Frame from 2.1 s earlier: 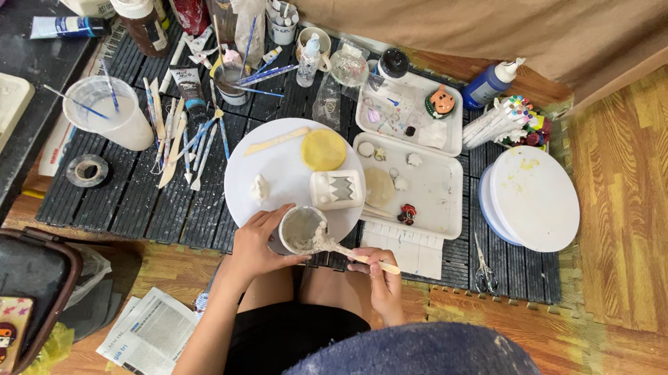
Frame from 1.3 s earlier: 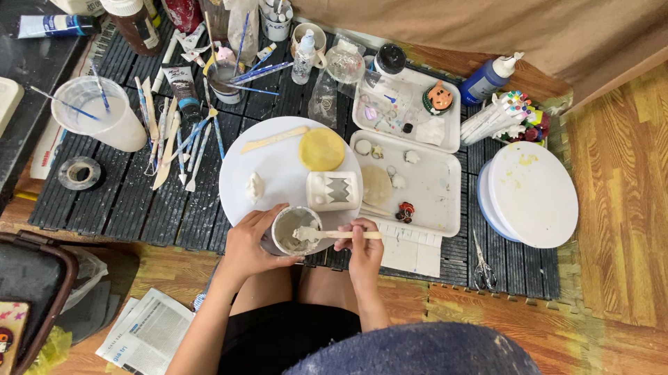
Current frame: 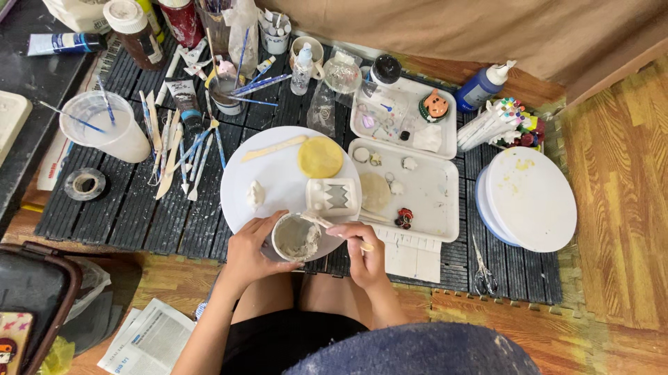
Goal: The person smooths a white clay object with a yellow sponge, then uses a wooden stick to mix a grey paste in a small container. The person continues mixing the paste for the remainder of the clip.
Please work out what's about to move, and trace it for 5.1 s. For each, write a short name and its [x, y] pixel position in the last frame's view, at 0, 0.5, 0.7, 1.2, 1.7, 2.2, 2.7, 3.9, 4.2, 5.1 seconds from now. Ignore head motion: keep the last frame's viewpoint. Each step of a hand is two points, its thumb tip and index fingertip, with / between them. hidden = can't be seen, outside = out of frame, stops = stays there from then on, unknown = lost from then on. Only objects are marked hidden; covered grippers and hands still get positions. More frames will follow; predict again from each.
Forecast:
small cup of grey paste: [294, 237] [293, 240] [290, 238] [286, 244] [280, 231] [282, 245] [285, 238] [281, 239] [284, 238] [294, 238]
wooden mixing stick: [336, 229] [344, 255] [346, 267] [336, 249] [334, 258] [331, 252] [337, 269] [317, 214] [333, 227] [341, 241]
left hand: [299, 260]/[285, 212] [298, 261]/[281, 215] [299, 259]/[276, 216] [297, 274]/[275, 219] [303, 249]/[255, 217] [296, 270]/[261, 218] [304, 256]/[261, 222] [285, 268]/[270, 215] [292, 266]/[273, 214] [306, 260]/[276, 217]
right hand: [353, 239]/[346, 234] [356, 273]/[355, 271] [356, 283]/[354, 280] [348, 262]/[345, 260] [344, 273]/[342, 272] [340, 265]/[337, 266] [342, 286]/[342, 286] [339, 204]/[332, 214] [352, 226]/[345, 230] [357, 252]/[350, 250]

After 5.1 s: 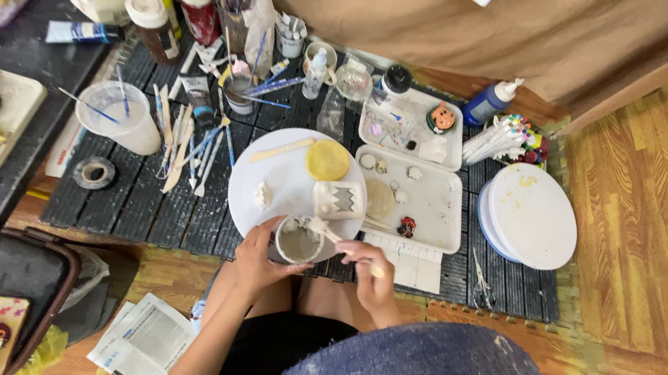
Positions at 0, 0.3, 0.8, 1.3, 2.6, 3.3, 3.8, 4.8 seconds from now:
wooden mixing stick: [345, 246] [342, 226] [337, 229] [344, 264] [321, 242] [322, 244] [329, 238] [339, 242]
right hand: [361, 257]/[354, 255] [355, 228]/[348, 228] [352, 227]/[344, 229] [355, 264]/[345, 263] [333, 246]/[325, 246] [329, 250]/[327, 251] [332, 233]/[326, 235] [373, 233]/[355, 249]

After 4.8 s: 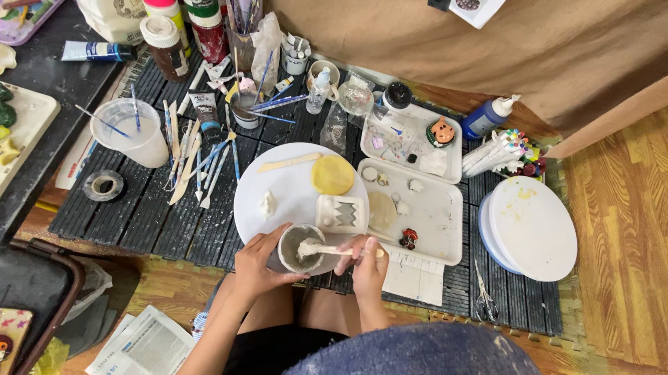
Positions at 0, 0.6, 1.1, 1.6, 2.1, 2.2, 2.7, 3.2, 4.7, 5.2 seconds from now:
wooden mixing stick: [341, 250] [358, 265] [370, 257] [346, 251] [338, 259] [338, 262] [334, 248] [329, 248] [346, 248] [346, 254]
right hand: [375, 241]/[357, 257] [397, 256]/[379, 271] [390, 262]/[387, 255] [347, 264]/[353, 249] [342, 261]/[354, 244] [341, 260]/[351, 243] [353, 241]/[343, 244] [340, 238]/[331, 244] [366, 255]/[366, 249] [369, 256]/[367, 253]

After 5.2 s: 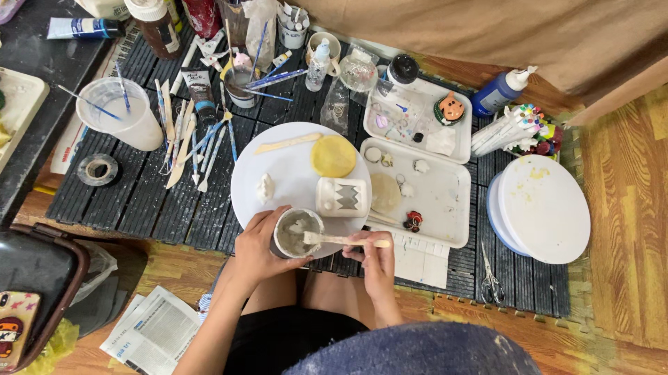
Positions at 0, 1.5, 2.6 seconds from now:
wooden mixing stick: [347, 241] [353, 228] [352, 264]
left hand: [309, 255]/[288, 208] [309, 253]/[286, 208] [319, 246]/[281, 212]
right hand: [370, 243]/[369, 240] [382, 239]/[371, 234] [378, 291]/[369, 278]

